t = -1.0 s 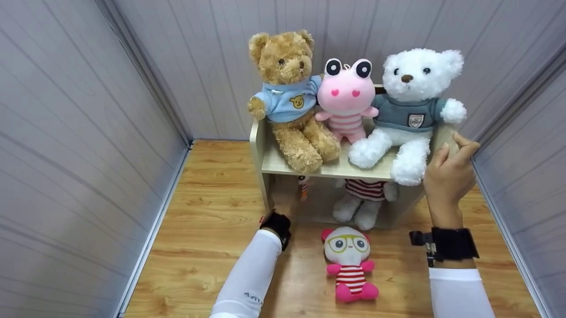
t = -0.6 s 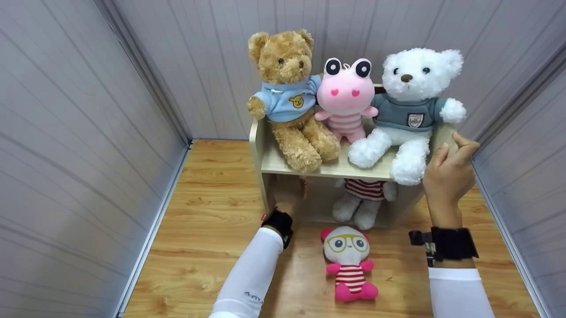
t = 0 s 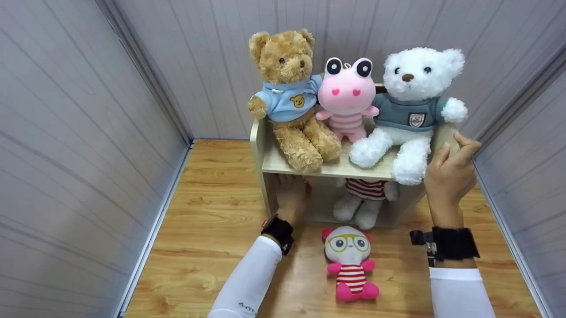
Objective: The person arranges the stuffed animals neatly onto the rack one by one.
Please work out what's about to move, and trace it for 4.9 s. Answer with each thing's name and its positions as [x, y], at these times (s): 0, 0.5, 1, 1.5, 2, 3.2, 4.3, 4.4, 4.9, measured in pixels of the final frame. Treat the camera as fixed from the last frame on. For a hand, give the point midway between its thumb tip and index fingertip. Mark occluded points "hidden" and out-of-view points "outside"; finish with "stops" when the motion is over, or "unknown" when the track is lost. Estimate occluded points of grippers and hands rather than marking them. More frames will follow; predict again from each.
pink panda plush with yellow glasses: [350, 262] [350, 262] [351, 262] [352, 263] [351, 263] [342, 257] [332, 209] [331, 205] [328, 195]
left hand: [300, 175] [334, 208] [349, 238] [349, 240] [343, 241] [336, 233] [324, 190] [323, 185] [322, 181]

